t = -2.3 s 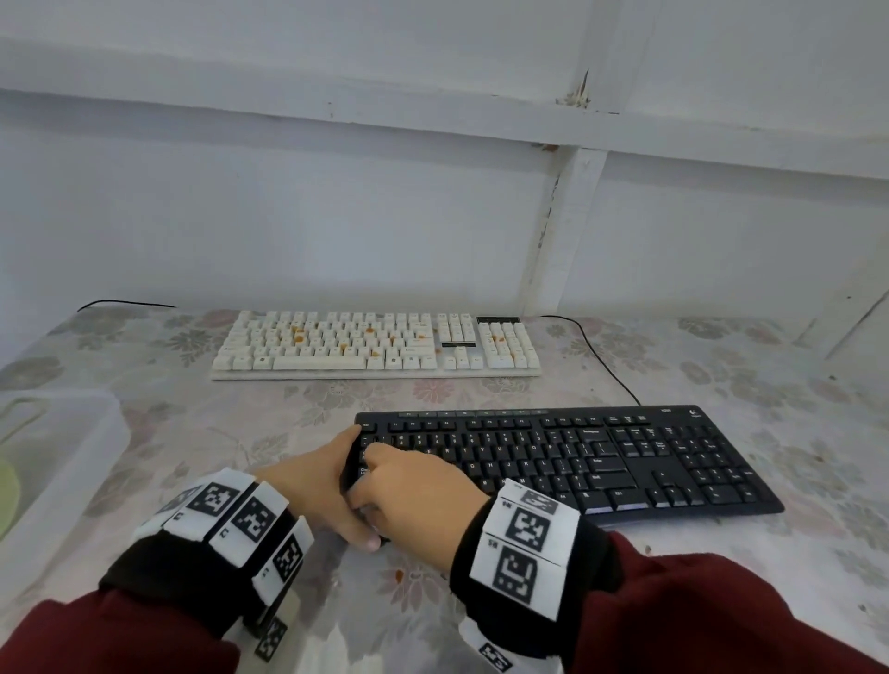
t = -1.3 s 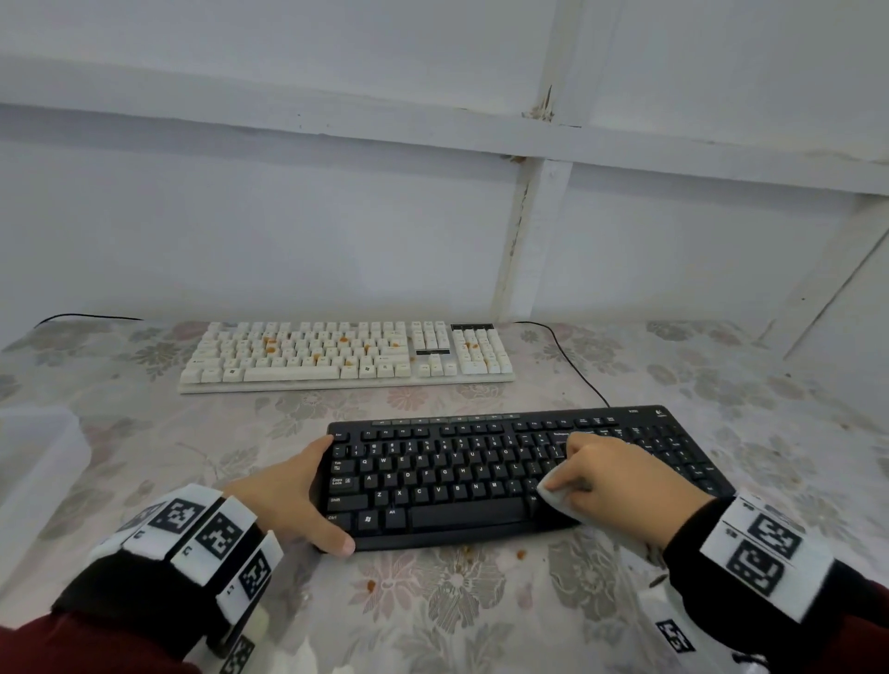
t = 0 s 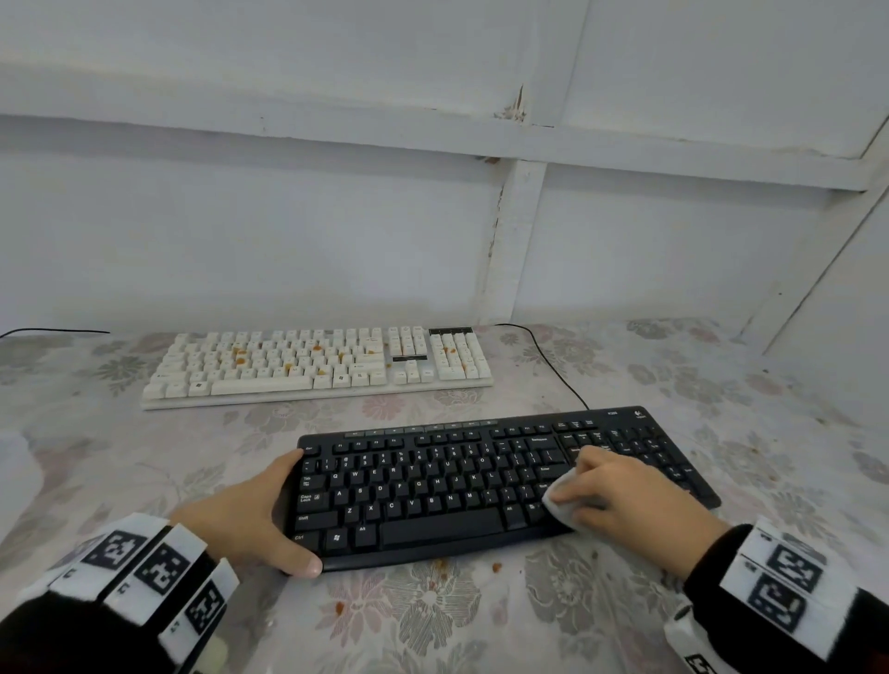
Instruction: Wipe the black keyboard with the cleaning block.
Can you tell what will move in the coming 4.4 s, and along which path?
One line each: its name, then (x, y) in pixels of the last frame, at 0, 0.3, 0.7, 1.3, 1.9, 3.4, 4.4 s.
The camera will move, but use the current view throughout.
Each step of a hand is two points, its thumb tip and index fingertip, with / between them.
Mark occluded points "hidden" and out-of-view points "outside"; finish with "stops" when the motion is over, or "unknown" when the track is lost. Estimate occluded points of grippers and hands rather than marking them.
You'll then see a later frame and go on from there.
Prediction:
gray cleaning block: (564, 506) (595, 508) (649, 502) (628, 501) (690, 496) (710, 451) (31, 488)
left hand: (323, 585)/(320, 453) (322, 582)/(317, 448) (319, 585)/(320, 450) (319, 582)/(313, 449) (321, 580)/(310, 447) (327, 581)/(325, 456) outside
right hand: (571, 503)/(572, 498) (584, 492)/(558, 487) (644, 496)/(646, 505) (625, 499)/(597, 482) (679, 485)/(657, 471) (678, 433)/(662, 421) outside

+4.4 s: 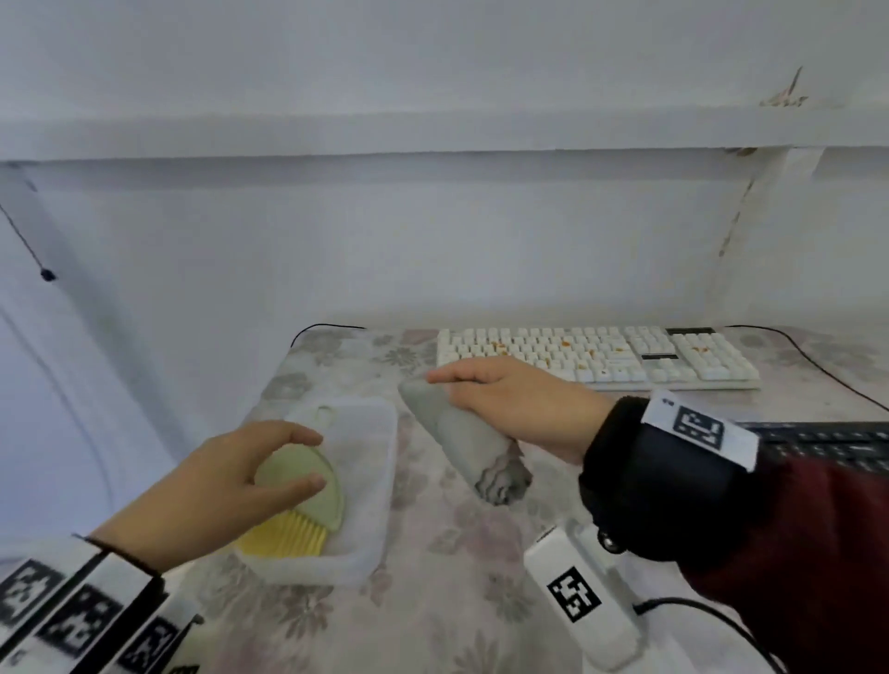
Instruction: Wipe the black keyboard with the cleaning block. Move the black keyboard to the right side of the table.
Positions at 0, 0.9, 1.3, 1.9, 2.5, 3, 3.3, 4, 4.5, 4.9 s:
black keyboard: (847, 445) (847, 445) (847, 445) (847, 445) (847, 445) outside outside outside outside outside
gray cleaning block: (465, 442) (342, 498) (344, 525) (353, 483) (353, 483) hidden hidden hidden hidden hidden
green brush with yellow bristles: (297, 500) (276, 497) (267, 494) (279, 501) (365, 484) hidden hidden hidden hidden hidden
left hand: (329, 476)/(334, 441) (274, 488)/(284, 439) (270, 472)/(285, 420) (318, 471)/(316, 418) (631, 482)/(590, 403) (708, 540)/(695, 461) (767, 566)/(679, 463) (838, 494)/(743, 418) (854, 406)/(768, 360) (841, 393)/(730, 350)
right hand: (447, 386)/(419, 375) (328, 474)/(350, 466) (335, 461)/(344, 472) (362, 444)/(378, 455) (840, 466)/(827, 430) outside outside outside outside outside

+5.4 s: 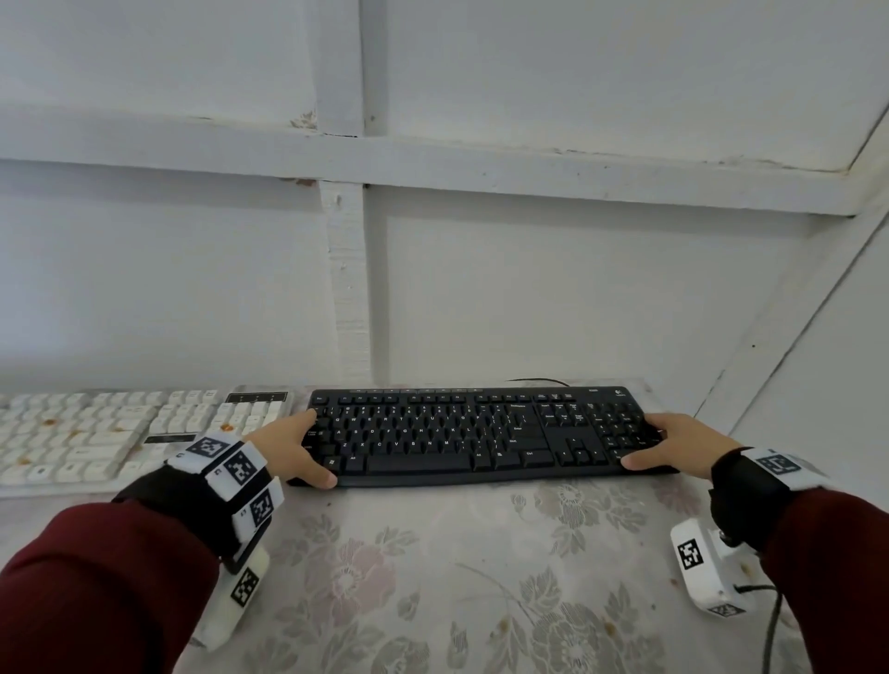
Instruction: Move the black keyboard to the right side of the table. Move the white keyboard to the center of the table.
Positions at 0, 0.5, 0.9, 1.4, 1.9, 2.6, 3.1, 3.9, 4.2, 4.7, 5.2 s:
black keyboard: (481, 434) (479, 427) (519, 415) stops
white keyboard: (100, 438) (100, 438) (100, 438) (101, 438) (98, 441) (48, 523) (47, 619) (73, 655) outside (48, 639) (48, 639)
left hand: (335, 473)/(310, 407) (294, 483)/(296, 422) (97, 504)/(118, 444) outside outside outside outside outside outside outside unknown
right hand: (621, 466)/(626, 442) (588, 455)/(606, 409) (357, 482)/(391, 426) (163, 477)/(248, 432) (201, 481)/(223, 446) (178, 564)/(205, 521) outside/(264, 613) outside/(305, 664) outside/(269, 613) outside outside

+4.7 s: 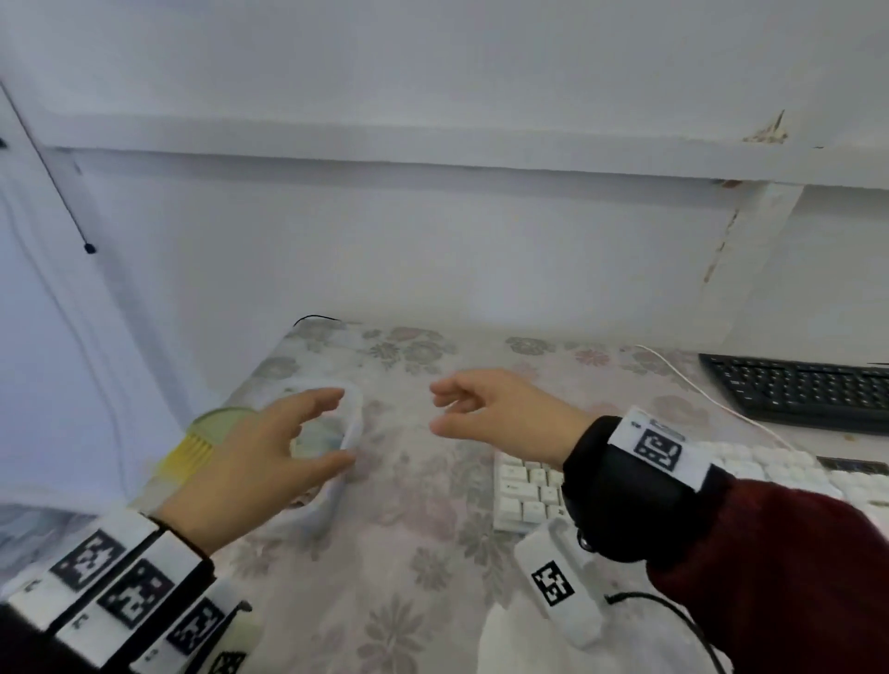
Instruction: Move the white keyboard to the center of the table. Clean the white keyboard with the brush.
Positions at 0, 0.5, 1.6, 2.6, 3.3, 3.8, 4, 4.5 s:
white keyboard: (729, 470) (729, 470) (729, 470) (706, 499) (699, 499) (692, 497) (689, 496) (698, 498)
green brush with yellow bristles: (208, 436) (281, 469) (387, 387) outside outside outside outside outside
left hand: (356, 450)/(352, 383) (176, 515)/(214, 423) (223, 486)/(260, 385) (562, 551)/(533, 458) (543, 549)/(490, 438) (525, 543)/(492, 418) (526, 545)/(490, 415) (526, 538)/(528, 421)
right hand: (425, 417)/(425, 384) (268, 434)/(296, 408) (383, 351)/(383, 350) outside outside outside outside outside

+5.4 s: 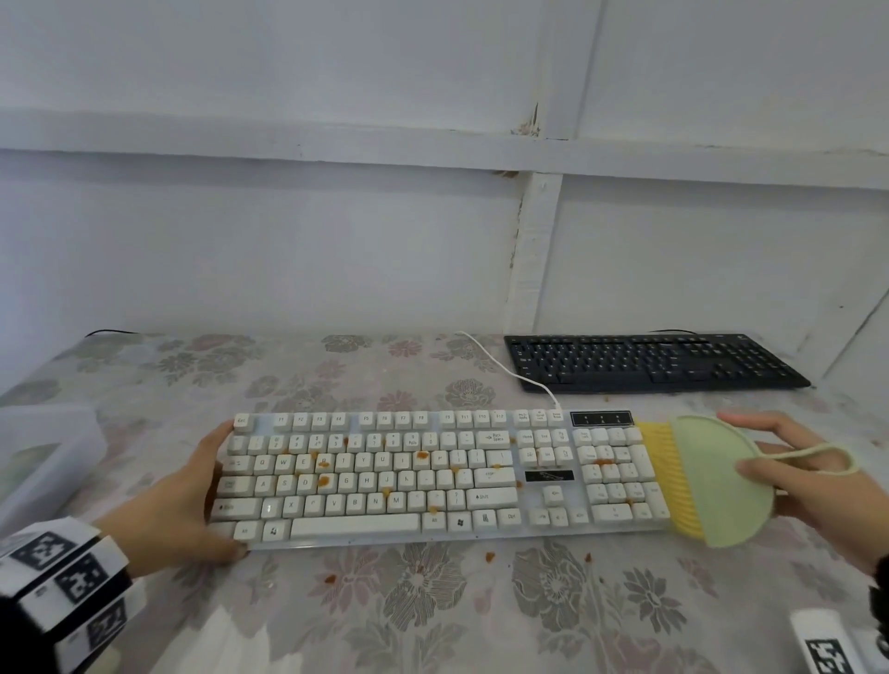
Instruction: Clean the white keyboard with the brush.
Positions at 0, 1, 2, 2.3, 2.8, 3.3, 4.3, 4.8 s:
green brush with yellow bristles: (711, 479) (681, 408) (678, 437) (694, 473) (668, 481) (668, 487) (649, 469) (657, 491)
right hand: (737, 465)/(713, 426) (705, 391)/(685, 351) (701, 418)/(678, 376) (712, 444)/(685, 407) (684, 454)/(658, 416) (686, 459)/(662, 420) (674, 443)/(650, 407) (678, 455)/(650, 419)

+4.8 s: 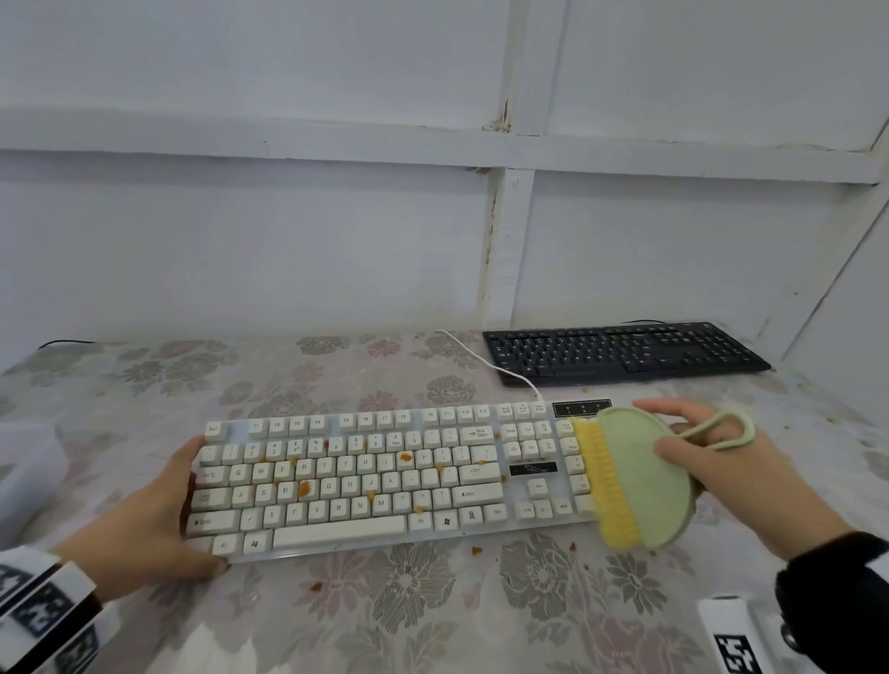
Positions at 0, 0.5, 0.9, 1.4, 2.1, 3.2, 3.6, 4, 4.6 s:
green brush with yellow bristles: (636, 477) (636, 479) (601, 427) (597, 447) (610, 436) (578, 423) (586, 453) (557, 445) (565, 471)
right hand: (655, 441)/(627, 408) (651, 443)/(622, 412) (619, 404)/(595, 366) (608, 429)/(586, 394) (633, 410)/(611, 369) (602, 409)/(583, 367) (604, 416)/(574, 385) (570, 420)/(544, 388) (577, 432)/(549, 403)

